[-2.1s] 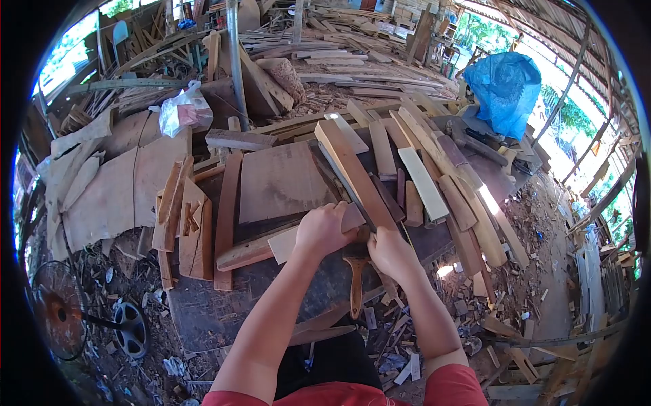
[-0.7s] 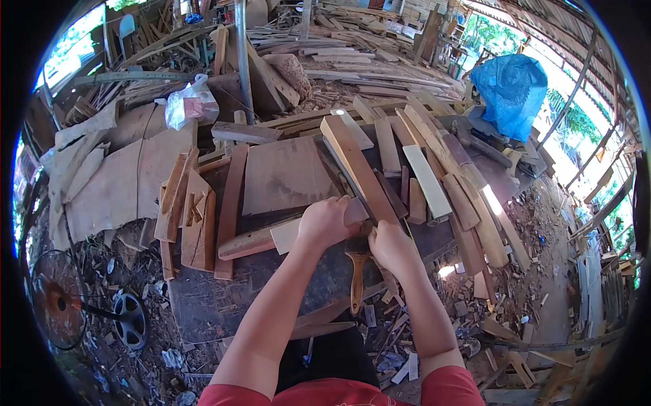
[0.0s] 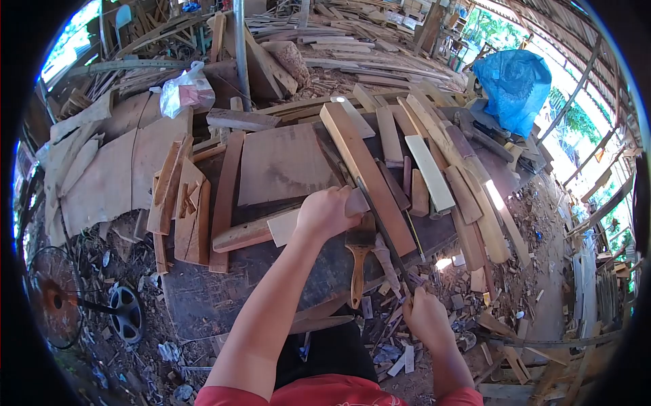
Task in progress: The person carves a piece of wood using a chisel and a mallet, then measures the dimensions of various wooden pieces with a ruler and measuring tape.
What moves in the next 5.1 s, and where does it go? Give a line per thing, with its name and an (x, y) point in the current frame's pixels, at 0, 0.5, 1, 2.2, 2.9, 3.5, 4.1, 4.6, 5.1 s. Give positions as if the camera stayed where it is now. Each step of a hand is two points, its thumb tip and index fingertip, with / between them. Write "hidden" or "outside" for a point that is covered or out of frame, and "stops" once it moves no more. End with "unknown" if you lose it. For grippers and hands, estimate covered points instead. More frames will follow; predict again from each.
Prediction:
long metal file: (384, 239) (353, 176) (364, 200) (419, 216) (476, 156) (478, 159) (366, 133) (319, 141) (328, 124)
pale wooden slat: (315, 216) (317, 217) (317, 216) (320, 215) (320, 216) (320, 170) (252, 173) hidden hidden
pale wooden slat: (430, 173) (430, 173) (430, 173) (430, 173) (430, 173) (419, 144) (270, 138) (253, 153) (254, 164)
left hand: (358, 219)/(346, 196) (357, 218)/(347, 192) (358, 218)/(350, 193) (359, 217)/(351, 193) (361, 208)/(349, 190) (312, 127)/(311, 129) (223, 105)/(248, 102) (243, 125)/(252, 134) (250, 139)/(250, 145)
right hand: (407, 299)/(416, 301) (378, 225)/(387, 231) (386, 251)/(395, 255) (420, 290)/(422, 293) (449, 194)/(461, 207) (442, 192)/(448, 198) (311, 215)/(326, 216) (287, 216)/(302, 217) (292, 210)/(309, 200)

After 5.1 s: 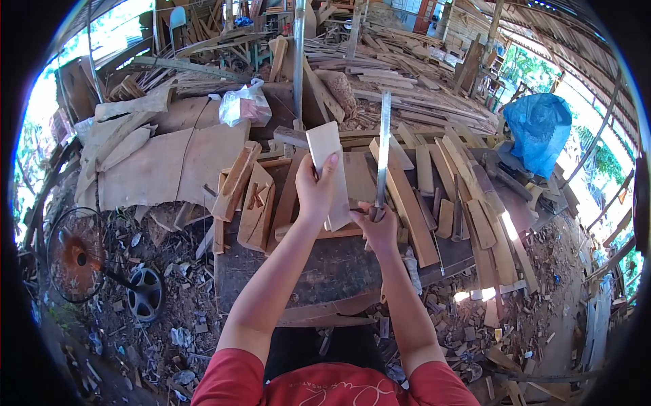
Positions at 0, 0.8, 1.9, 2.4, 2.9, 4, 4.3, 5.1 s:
long metal file: (384, 154) (368, 149) (349, 135) (448, 132) hidden (444, 130) (448, 121) (373, 159)
pale wooden slat: (330, 175) (357, 182) (358, 170) (412, 149) (466, 195) (467, 202) stops
tan wooden slat: (425, 170) (425, 170) (425, 170) (425, 170) (425, 170) (435, 148) (416, 156) (357, 185)
left hand: (333, 156)/(330, 160) (349, 170)/(336, 160) (354, 202)/(347, 176) (360, 209)/(351, 178) (352, 210)/(341, 179) (357, 215)/(345, 180) (354, 212)/(343, 179) (354, 210)/(340, 178)
right hand: (350, 214)/(362, 209) (340, 220)/(352, 209) (342, 225)/(348, 213) (414, 197)/(423, 197) (468, 219)/(479, 218) (426, 167)/(432, 171) (404, 186)/(400, 171) (342, 228)/(352, 221)

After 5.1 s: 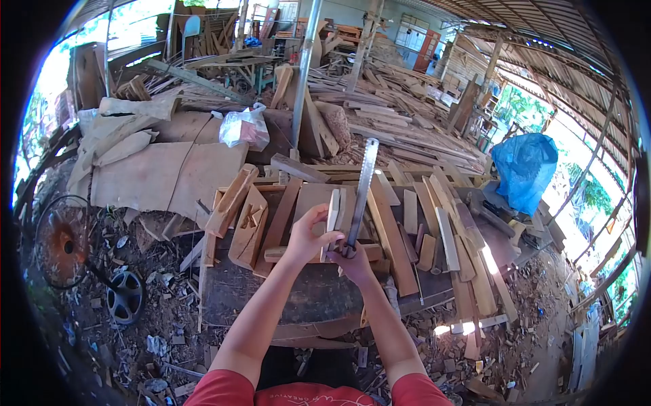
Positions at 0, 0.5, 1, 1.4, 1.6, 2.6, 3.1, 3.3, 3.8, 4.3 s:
long metal file: (362, 193) (358, 195) (355, 195) (354, 193) (353, 193) (351, 193) (342, 195) (353, 195) hidden hidden
right hand: (329, 253)/(339, 248) (329, 254)/(338, 250) (328, 255)/(336, 248) (328, 255)/(340, 251) (328, 255)/(341, 251) (328, 255)/(333, 241) (328, 255)/(333, 235) (336, 252)/(341, 238) (431, 241)/(443, 243) (412, 211)/(421, 212)

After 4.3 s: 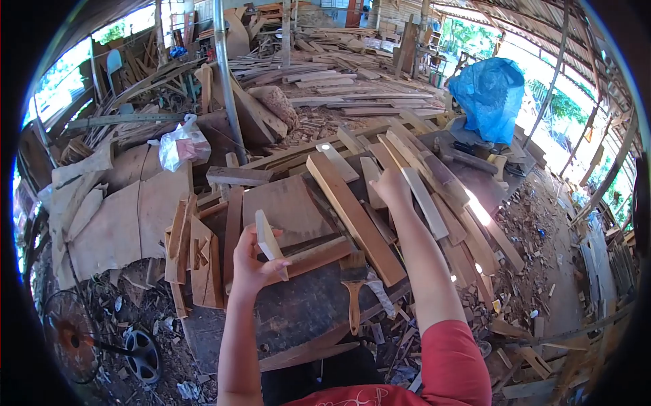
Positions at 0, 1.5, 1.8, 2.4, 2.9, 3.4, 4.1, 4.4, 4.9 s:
long metal file: hidden (331, 180) (323, 182) (308, 192) (305, 193) (286, 201) (308, 190) (399, 136) (393, 140)
tan wooden slat: (373, 183) (295, 220) (288, 223) (282, 229) (282, 231) (275, 236) (283, 220) (387, 180) (405, 155)
right hand: (373, 185)/(385, 181) (294, 255)/(299, 248) (290, 256)/(296, 250) (285, 262)/(292, 256) (285, 265)/(286, 255) (281, 269)/(283, 242) (295, 256)/(297, 233) (384, 191)/(395, 192) (410, 193)/(423, 189)

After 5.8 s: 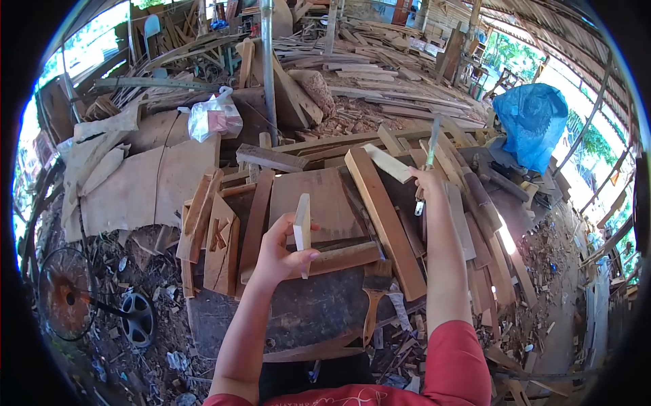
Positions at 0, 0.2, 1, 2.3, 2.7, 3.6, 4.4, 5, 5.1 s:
long metal file: (430, 154) (432, 152) (332, 217) (367, 152) (358, 183) (366, 220) (330, 229) (315, 185) (338, 183)
pale wooden slat: (303, 230) (292, 227) (269, 240) (307, 241) (306, 239) (314, 244) (294, 242) (294, 246) (301, 247)
pale wooden slat: (389, 163) (377, 149) (283, 236) (305, 248) (304, 250) (316, 254) (291, 254) (291, 258) (296, 259)
left hand: (319, 254)/(309, 219) (309, 243)/(298, 214) (288, 248)/(275, 218) (325, 271)/(310, 227) (322, 272)/(311, 230) (329, 278)/(316, 232) (313, 265)/(302, 232) (314, 263)/(303, 239) (313, 266)/(304, 239)
right hand: (407, 169)/(415, 174) (407, 176)/(414, 183) (318, 258)/(323, 263) (312, 246)/(327, 240) (312, 248)/(325, 241) (339, 249)/(330, 253) (314, 289)/(318, 291) (307, 288)/(311, 271) (315, 287)/(319, 274)

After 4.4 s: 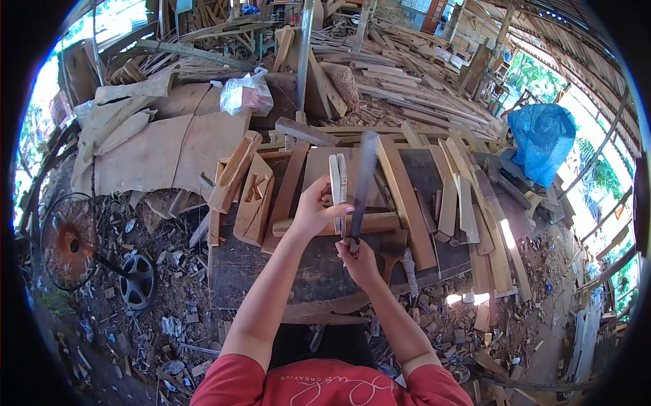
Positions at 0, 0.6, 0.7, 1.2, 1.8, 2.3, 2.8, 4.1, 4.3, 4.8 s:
long metal file: (362, 191) (361, 146) (379, 148) (464, 163) (462, 192) (468, 192) (472, 199) (403, 197) (400, 192) (389, 188)
pale wooden slat: (336, 191) (337, 194) (342, 195) (456, 205) (460, 208) (462, 209) (462, 213) (470, 222) stops
pale wooden slat: (343, 190) (344, 191) (349, 193) (463, 202) (467, 205) (468, 206) (468, 211) hidden hidden hidden
narrow slotted wooden box: (235, 172) (235, 172) (235, 172) (236, 168) (289, 149) (292, 170) stops
small thin wooden piece: hidden hidden hidden hidden (222, 182) (222, 182) (234, 175) (391, 219) (392, 213) (390, 213)
left hand: (352, 210)/(344, 183) (354, 207)/(345, 188) (354, 207)/(347, 187) (233, 198)/(213, 185) (287, 176)/(264, 171) (259, 172)/(240, 162) (243, 183)/(223, 174) (393, 231)/(379, 209) (392, 225)/(381, 201) (386, 226)/(379, 200)
right hand: (341, 243)/(343, 247) (342, 233)/(346, 219) (348, 234)/(352, 223) (451, 219)/(465, 217) (458, 226)/(474, 230) (461, 226)/(477, 230) (470, 248)/(479, 248) (410, 246)/(416, 253) (409, 238)/(415, 247) (402, 231)/(408, 237)

